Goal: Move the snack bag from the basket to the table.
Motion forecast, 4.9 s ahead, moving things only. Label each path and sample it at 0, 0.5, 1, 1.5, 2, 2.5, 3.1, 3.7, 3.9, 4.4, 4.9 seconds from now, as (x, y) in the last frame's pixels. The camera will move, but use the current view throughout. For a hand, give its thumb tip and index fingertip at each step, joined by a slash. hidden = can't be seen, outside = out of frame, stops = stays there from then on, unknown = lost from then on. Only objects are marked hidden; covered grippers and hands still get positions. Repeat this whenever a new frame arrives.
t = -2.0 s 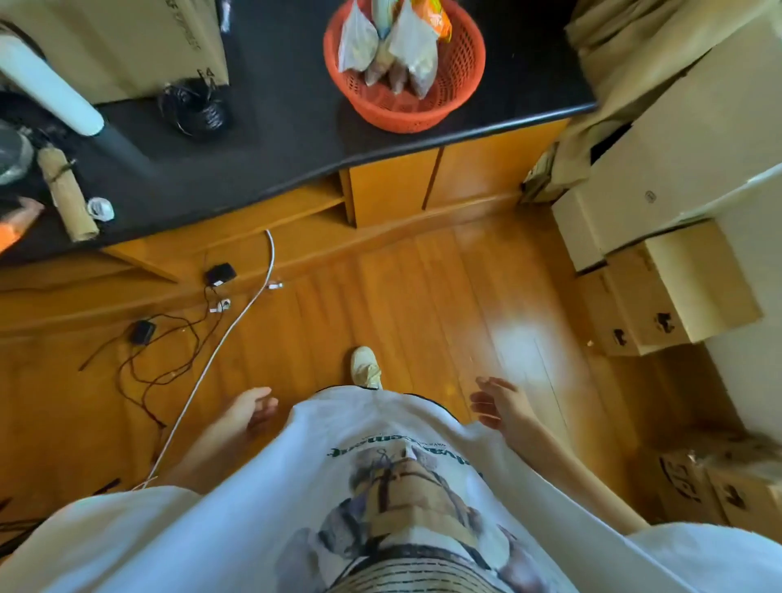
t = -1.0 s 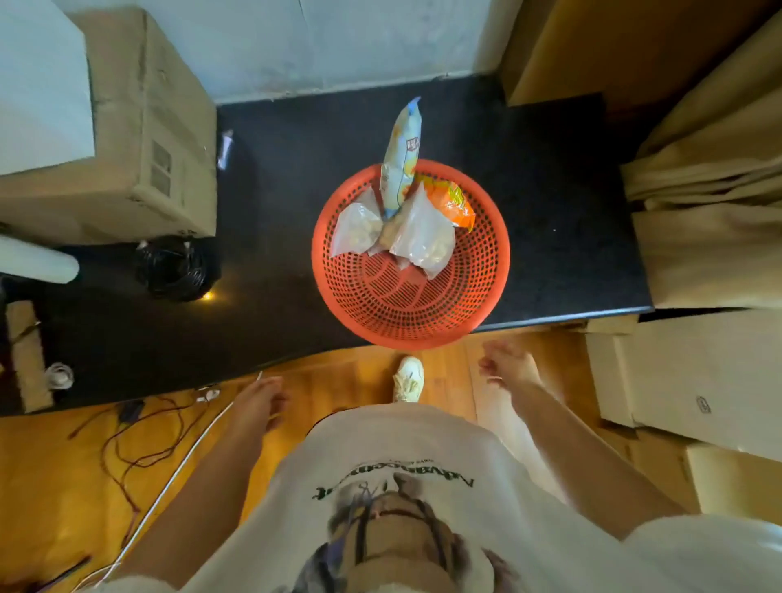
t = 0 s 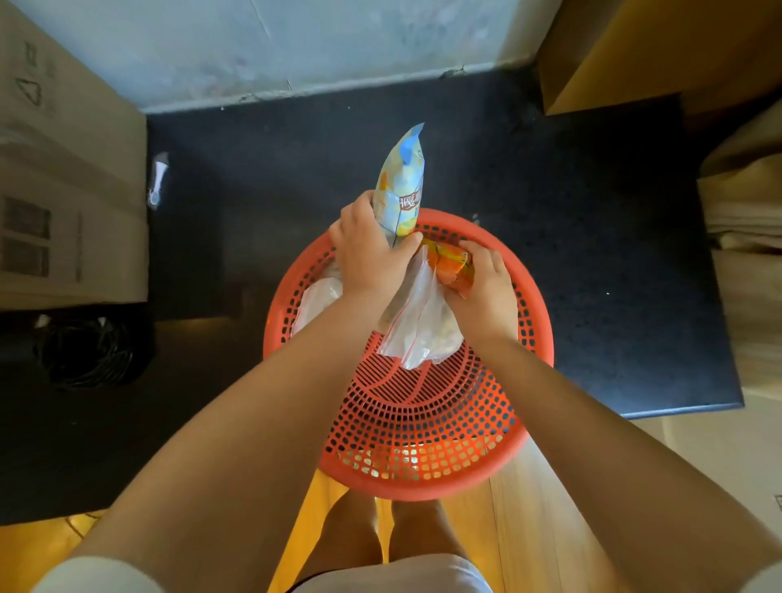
light blue snack bag: (398, 196) (403, 197) (375, 420) outside outside outside hidden hidden hidden hidden hidden
orange snack bag: (450, 265) (499, 288) outside outside outside outside hidden hidden hidden hidden hidden
left hand: (419, 231)/(375, 194) (419, 236)/(403, 185) (358, 538)/(414, 473) outside unknown
right hand: (443, 277)/(460, 240) (487, 304)/(512, 282) outside outside unknown

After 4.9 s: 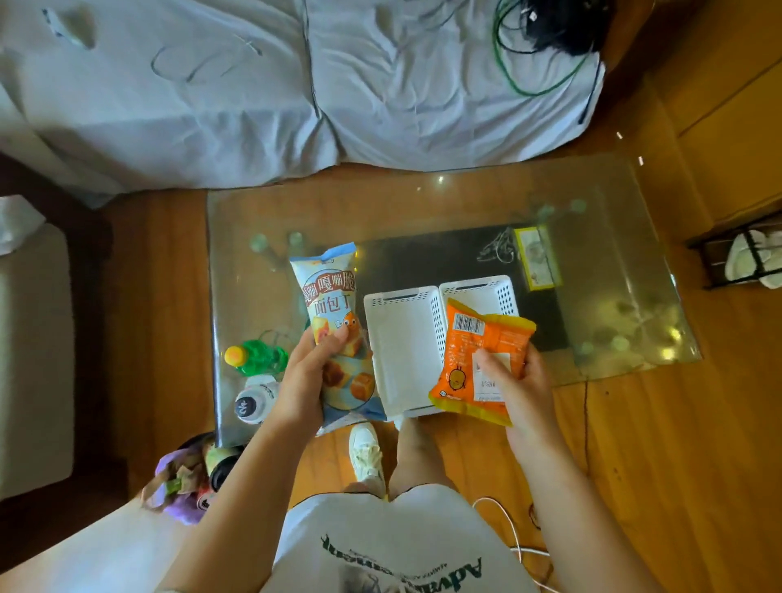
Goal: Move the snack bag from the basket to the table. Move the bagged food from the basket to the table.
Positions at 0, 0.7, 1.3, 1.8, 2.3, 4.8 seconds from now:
light blue snack bag: (336, 339) (338, 243) (337, 269) (335, 264) (335, 264) hidden
orange snack bag: (480, 363) (390, 251) (381, 274) (381, 269) (381, 269) hidden
left hand: (348, 332)/(351, 320) (343, 243)/(338, 242) (342, 270)/(323, 265) (327, 263)/(313, 259) (293, 545)/(289, 527) outside
right hand: (481, 350)/(494, 326) (379, 240)/(395, 232) (380, 267)/(391, 258) (384, 274)/(384, 263) (357, 412)/(348, 404) unknown

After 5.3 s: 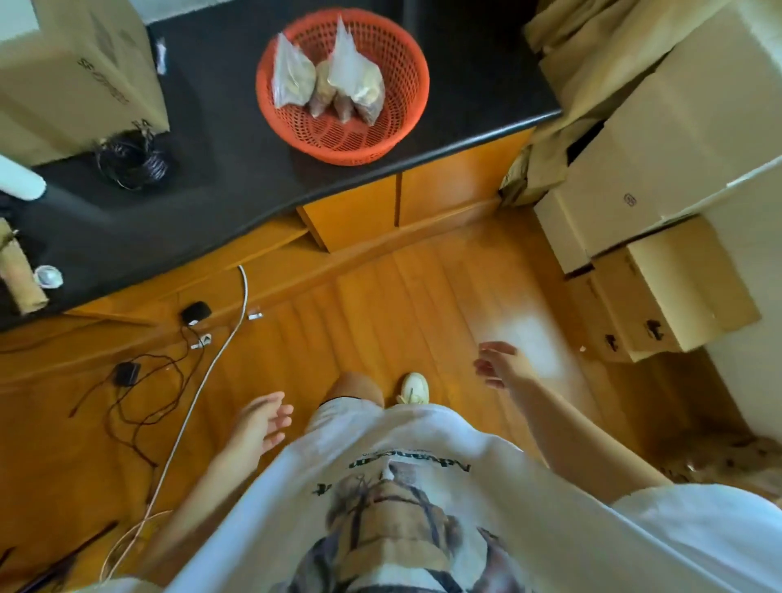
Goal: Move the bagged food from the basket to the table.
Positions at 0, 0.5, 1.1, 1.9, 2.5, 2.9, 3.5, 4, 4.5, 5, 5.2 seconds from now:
clear zip bag of nuts and seeds: (292, 73) (292, 73) (292, 73) (294, 61) outside outside (499, 138) outside outside outside outside
clear zip bag of nuts and seeds: (365, 88) (365, 88) (365, 88) (370, 95) (378, 15) outside (517, 366) outside outside outside outside
left hand: (278, 400)/(284, 397) (236, 280)/(247, 289) (307, 104)/(304, 110) (303, 82)/(295, 79) outside outside (488, 163)/(524, 161) outside outside outside outside
right hand: (480, 354)/(476, 348) (431, 235)/(430, 233) (402, 104)/(395, 94) (366, 97)/(368, 79) (369, 19)/(373, 9) outside (509, 327)/(555, 371) outside outside outside outside

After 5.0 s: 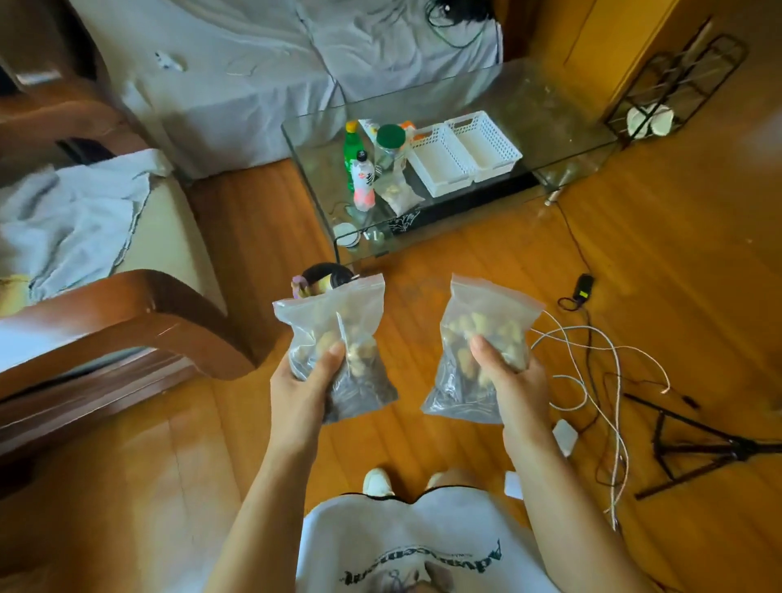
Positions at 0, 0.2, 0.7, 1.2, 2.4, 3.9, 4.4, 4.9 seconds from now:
clear zip bag of nuts and seeds: (337, 348) (390, 293) (512, 136) (514, 79) (437, 91) (440, 113) (440, 113) hidden
clear zip bag of nuts and seeds: (481, 352) (514, 312) (593, 162) (587, 87) (475, 75) (465, 104) (465, 104) hidden
left hand: (339, 348)/(339, 339) (396, 295)/(390, 290) (513, 135)/(502, 144) (512, 76)/(510, 84) (438, 92)/(434, 95) (449, 109)/(447, 111) (468, 208)/(463, 215) (508, 321)/(500, 325)
right hand: (475, 339)/(485, 329) (510, 301)/(518, 298) (584, 153)/(592, 148) (584, 82)/(587, 77) (470, 74)/(474, 75) (483, 94)/(479, 95) (469, 137)/(467, 141) (447, 202)/(447, 206)

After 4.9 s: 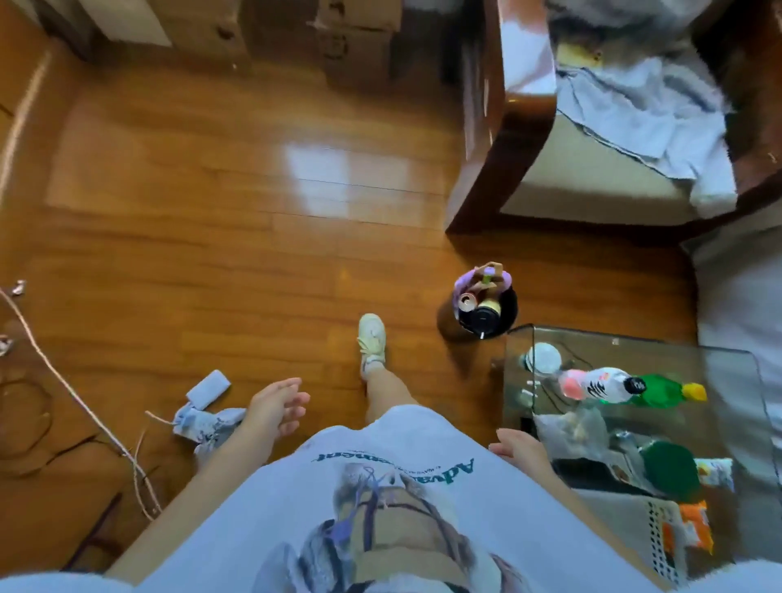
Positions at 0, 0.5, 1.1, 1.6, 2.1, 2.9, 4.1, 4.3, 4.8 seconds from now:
left hand: (293, 385)/(300, 381) (190, 285)/(197, 281) (63, 291)/(63, 283) outside outside outside outside outside outside
right hand: (497, 436)/(494, 438) (362, 232)/(362, 238) (153, 108)/(146, 107) (125, 60)/(125, 64) outside outside outside outside outside

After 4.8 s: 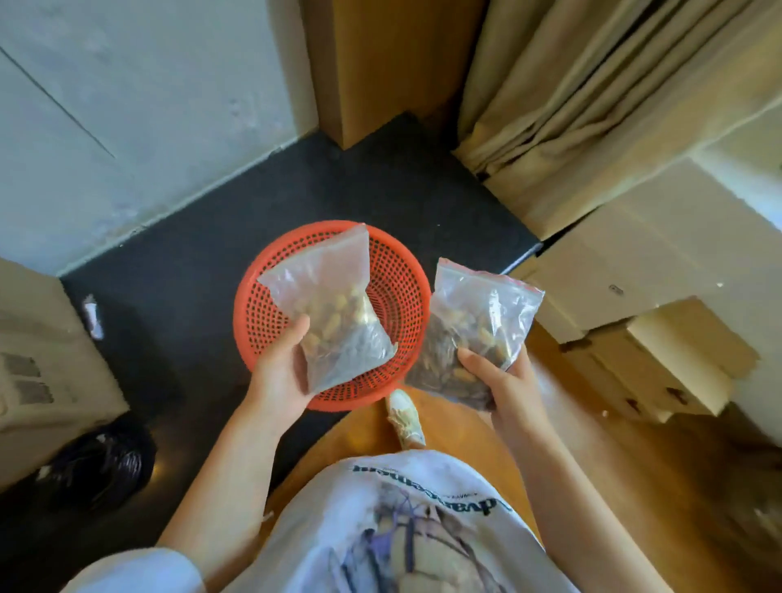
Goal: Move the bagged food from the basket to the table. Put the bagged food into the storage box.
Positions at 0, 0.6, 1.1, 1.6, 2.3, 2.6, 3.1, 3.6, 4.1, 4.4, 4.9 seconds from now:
clear zip bag of nuts and seeds: (328, 311) outside outside outside hidden hidden hidden hidden hidden outside hidden
clear zip bag of nuts and seeds: (472, 334) outside outside outside hidden hidden hidden hidden hidden hidden hidden
left hand: (317, 310)/(344, 300) outside outside outside unknown
right hand: (454, 355)/(472, 320) outside outside outside unknown

